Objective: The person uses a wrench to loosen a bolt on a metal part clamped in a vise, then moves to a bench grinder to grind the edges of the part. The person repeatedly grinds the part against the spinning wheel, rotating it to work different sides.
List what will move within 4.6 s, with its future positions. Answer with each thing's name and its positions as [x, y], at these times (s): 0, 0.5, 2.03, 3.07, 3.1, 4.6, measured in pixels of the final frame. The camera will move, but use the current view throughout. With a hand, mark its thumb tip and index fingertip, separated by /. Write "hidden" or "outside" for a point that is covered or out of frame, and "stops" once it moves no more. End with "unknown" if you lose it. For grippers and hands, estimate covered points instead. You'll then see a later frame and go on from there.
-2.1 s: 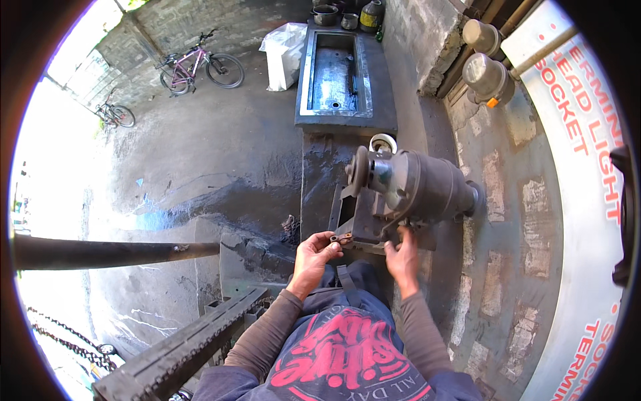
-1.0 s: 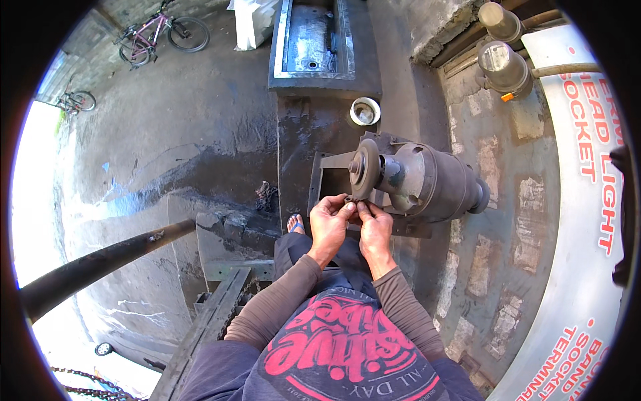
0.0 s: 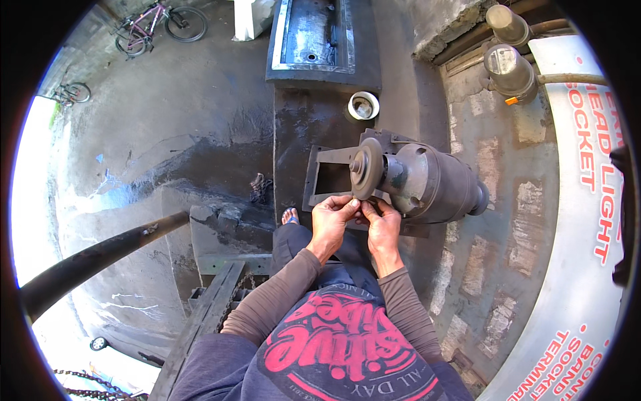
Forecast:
small metal clamp part: [362, 202] [354, 209] [359, 203] [355, 207] [356, 207] [347, 201]

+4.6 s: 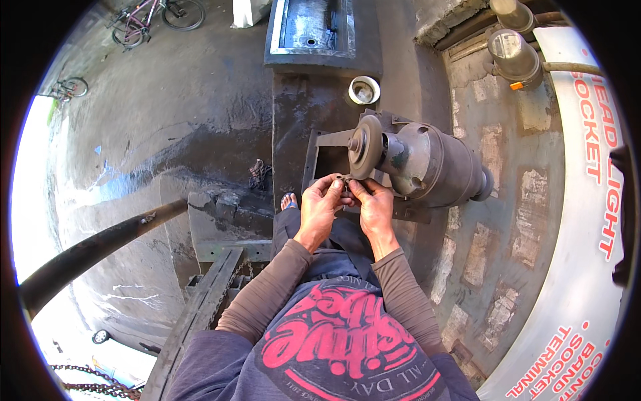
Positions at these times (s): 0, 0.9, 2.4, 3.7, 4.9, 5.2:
small metal clamp part: [346, 182] [354, 186] [359, 187] [361, 186] [347, 186] [351, 182]
left hand: [339, 181]/[345, 178] [344, 174]/[350, 180] [346, 182]/[355, 178] [356, 187]/[358, 183] [345, 190]/[346, 178] [348, 185]/[351, 178]
right hand: [353, 183]/[349, 180] [362, 185]/[361, 179] [372, 188]/[370, 182] [368, 190]/[358, 187] [359, 192]/[351, 190] [356, 190]/[351, 184]

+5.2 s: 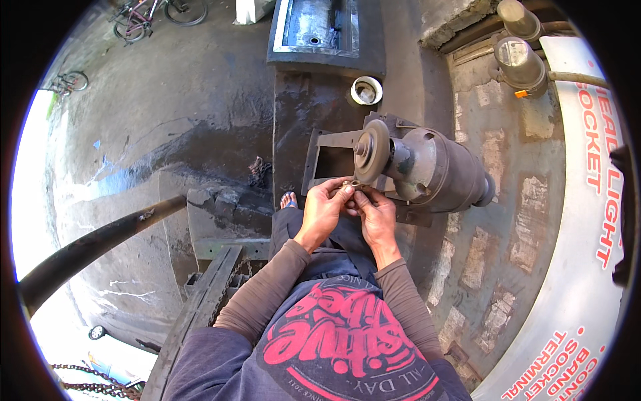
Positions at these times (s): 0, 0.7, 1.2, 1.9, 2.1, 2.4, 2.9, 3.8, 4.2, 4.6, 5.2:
small metal clamp part: [354, 185] [349, 189] [356, 190] [354, 192] [355, 191] [357, 193] [355, 191] [352, 191] [350, 210] [368, 241] [401, 346]
left hand: [351, 189]/[353, 182] [337, 188]/[351, 191] [343, 189]/[355, 196] [344, 186]/[358, 200] [345, 183]/[359, 200] [344, 183]/[358, 201] [343, 176]/[356, 195] [336, 179]/[351, 201] [336, 209]/[353, 220] [364, 248]/[367, 243] [399, 350]/[394, 344]
right hand: [358, 194]/[353, 188] [352, 197]/[350, 192] [359, 195]/[358, 190] [361, 192]/[356, 191] [366, 189]/[358, 190] [366, 195]/[360, 192] [366, 192]/[361, 187] [360, 197]/[355, 191] [406, 218]/[397, 224] [410, 203]/[405, 201] [375, 364]/[378, 357]

